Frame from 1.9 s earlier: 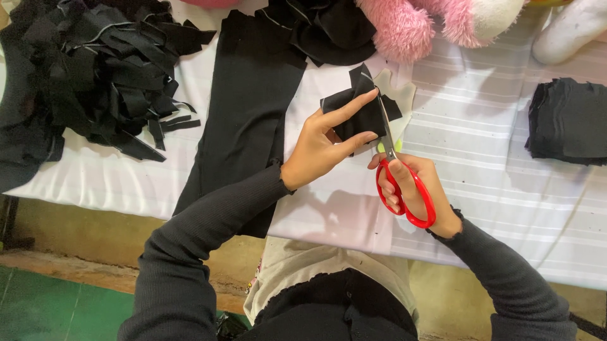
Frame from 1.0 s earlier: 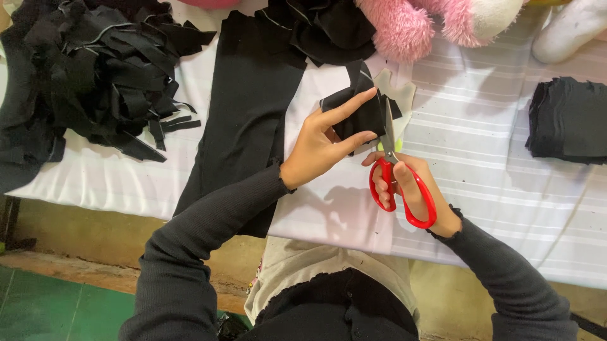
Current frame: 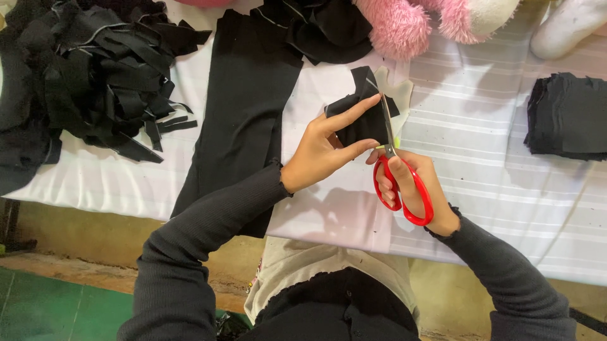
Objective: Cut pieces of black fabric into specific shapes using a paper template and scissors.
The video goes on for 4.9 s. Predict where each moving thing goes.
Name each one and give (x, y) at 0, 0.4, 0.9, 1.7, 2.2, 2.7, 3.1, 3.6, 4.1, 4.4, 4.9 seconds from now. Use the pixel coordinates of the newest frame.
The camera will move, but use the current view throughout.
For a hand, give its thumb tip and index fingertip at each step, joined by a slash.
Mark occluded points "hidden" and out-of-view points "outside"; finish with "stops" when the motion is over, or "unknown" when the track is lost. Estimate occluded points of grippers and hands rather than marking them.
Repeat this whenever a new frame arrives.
chalk-marked black fabric piece: (361, 117) (361, 117) (361, 114) (352, 110) (348, 109) (345, 118) (345, 109) (352, 117) stops
left hand: (376, 143)/(376, 93) (376, 143)/(376, 92) (377, 141)/(374, 91) (366, 121)/(370, 88) (361, 119)/(366, 83) (362, 118)/(372, 104) (361, 114)/(361, 76) (368, 129)/(367, 84) stops
right hand: (391, 151)/(371, 172) (390, 149)/(375, 178) (389, 150)/(375, 173) (389, 163)/(362, 164) (387, 168)/(363, 171) (383, 168)/(359, 172) (384, 168)/(360, 171) (387, 164)/(362, 169) (388, 163)/(365, 172) (387, 163)/(366, 171) (389, 161)/(370, 176)

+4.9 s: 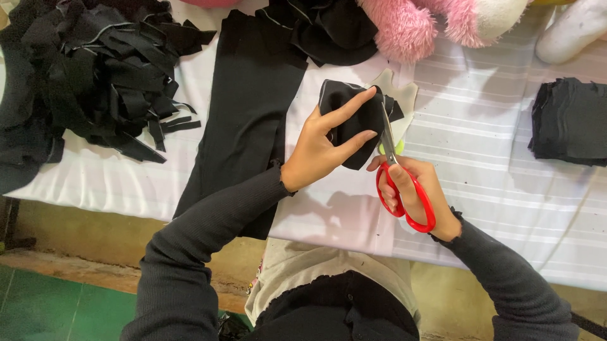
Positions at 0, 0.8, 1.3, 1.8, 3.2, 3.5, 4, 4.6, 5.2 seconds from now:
chalk-marked black fabric piece: (354, 119) (354, 111) (356, 109) (358, 111) (370, 125) (370, 125) (368, 124) (355, 123) (359, 124)
left hand: (372, 132)/(369, 86) (370, 124)/(368, 81) (367, 122)/(363, 74) (370, 126)/(365, 76) (381, 144)/(378, 91) (382, 145)/(379, 92) (380, 141)/(377, 91) (358, 132)/(376, 90) (356, 142)/(378, 92)
right hand: (391, 163)/(372, 178) (391, 161)/(375, 181) (391, 162)/(377, 179) (399, 167)/(373, 183) (404, 154)/(394, 195) (403, 153)/(394, 195) (401, 155)/(394, 194) (397, 168)/(372, 184) (401, 167)/(374, 180)

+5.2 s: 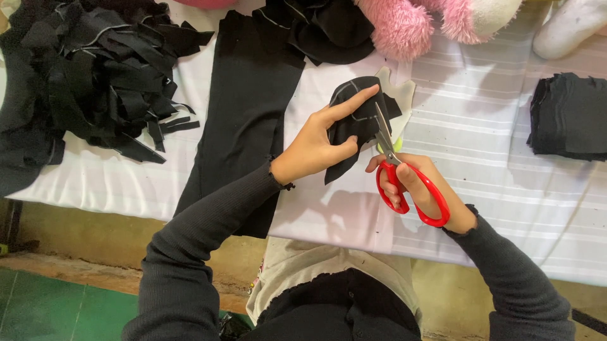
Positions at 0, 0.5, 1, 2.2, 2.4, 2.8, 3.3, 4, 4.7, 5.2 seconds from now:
red-handled scissors: (396, 167) (396, 166) (397, 166) (398, 165) (398, 165) (398, 166) (400, 165) (403, 187) stops
chalk-marked black fabric piece: (356, 122) (356, 123) (357, 122) (355, 121) (356, 121) (356, 122) (355, 120) (354, 159) stops
left hand: (353, 140)/(374, 90) (355, 141)/(374, 89) (356, 140)/(373, 88) (354, 140)/(371, 85) (355, 140)/(372, 85) (355, 140)/(372, 84) (355, 137)/(372, 84) (355, 175)/(390, 137) (352, 178)/(389, 143) (354, 171)/(387, 135)
right hand: (398, 165)/(372, 178) (396, 164)/(373, 179) (396, 164)/(376, 180) (396, 164)/(378, 179) (395, 164)/(377, 179) (394, 159)/(380, 178) (396, 159)/(385, 180) (398, 203)/(383, 204) (391, 207)/(406, 212) (391, 200)/(411, 212)

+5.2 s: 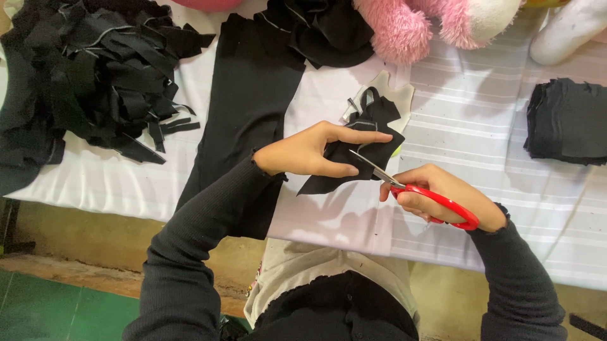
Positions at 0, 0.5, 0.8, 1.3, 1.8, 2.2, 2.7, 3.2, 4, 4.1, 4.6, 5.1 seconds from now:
red-handled scissors: (403, 189) (404, 187) (404, 181) (401, 177) stops
chalk-marked black fabric piece: (353, 158) (351, 154) (353, 149) (356, 139) (358, 135) (358, 138) (355, 139) (359, 131) (355, 136) stops
left hand: (355, 171)/(389, 136) (353, 165)/(389, 129) (355, 158)/(388, 114) (361, 152)/(383, 101) (362, 147)/(382, 97) (367, 129)/(379, 92) (361, 125)/(374, 97) (360, 123)/(370, 103) (353, 131)/(369, 93) (353, 131)/(370, 93) (352, 128)/(369, 90) (359, 131)/(370, 91)
right hand: (392, 200)/(411, 212) (392, 197)/(405, 215) (395, 185)/(401, 206) (396, 178)/(385, 193) (397, 174)/(386, 189) (392, 171)/(380, 189) (397, 166)/(385, 184) (396, 167)/(383, 187) (395, 174)/(384, 188) stops

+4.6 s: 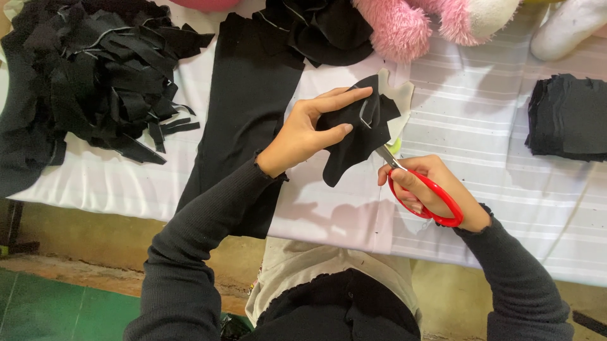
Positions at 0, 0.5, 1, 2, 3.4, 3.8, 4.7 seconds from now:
left hand: (351, 127)/(368, 88) (357, 130)/(369, 89) (363, 136)/(374, 94) (371, 143)/(380, 101) (368, 135)/(378, 94) (369, 131)/(376, 91) (359, 131)/(374, 100)
right hand: (392, 172)/(385, 190) (391, 173)/(384, 191) (396, 178)/(379, 186) (390, 175)/(374, 181) (387, 170)/(389, 193) (389, 169)/(380, 187) (394, 166)/(383, 183)

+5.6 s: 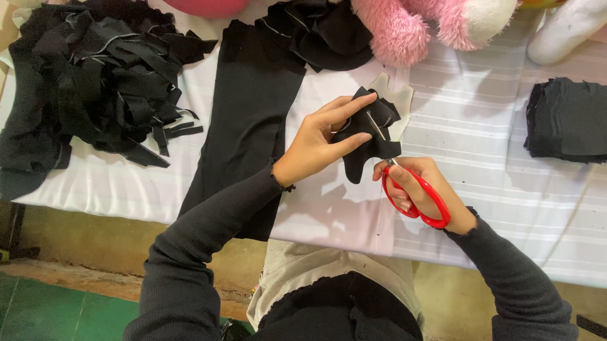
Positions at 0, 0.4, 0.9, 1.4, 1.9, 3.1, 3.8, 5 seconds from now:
chalk-marked black fabric piece: (362, 133) (362, 130) (363, 130) (363, 130) (364, 132) (357, 140) (355, 151) (342, 116)
left hand: (364, 134)/(370, 94) (366, 137)/(368, 92) (366, 137)/(366, 90) (366, 138)/(366, 89) (371, 144)/(370, 92) (363, 136)/(370, 94) (370, 152)/(371, 79) (341, 103)/(343, 95)
right hand: (392, 165)/(379, 184) (392, 164)/(379, 184) (392, 162)/(377, 182) (390, 162)/(376, 180) (391, 163)/(386, 195) (394, 174)/(378, 190) (390, 171)/(380, 194) (399, 157)/(383, 178)

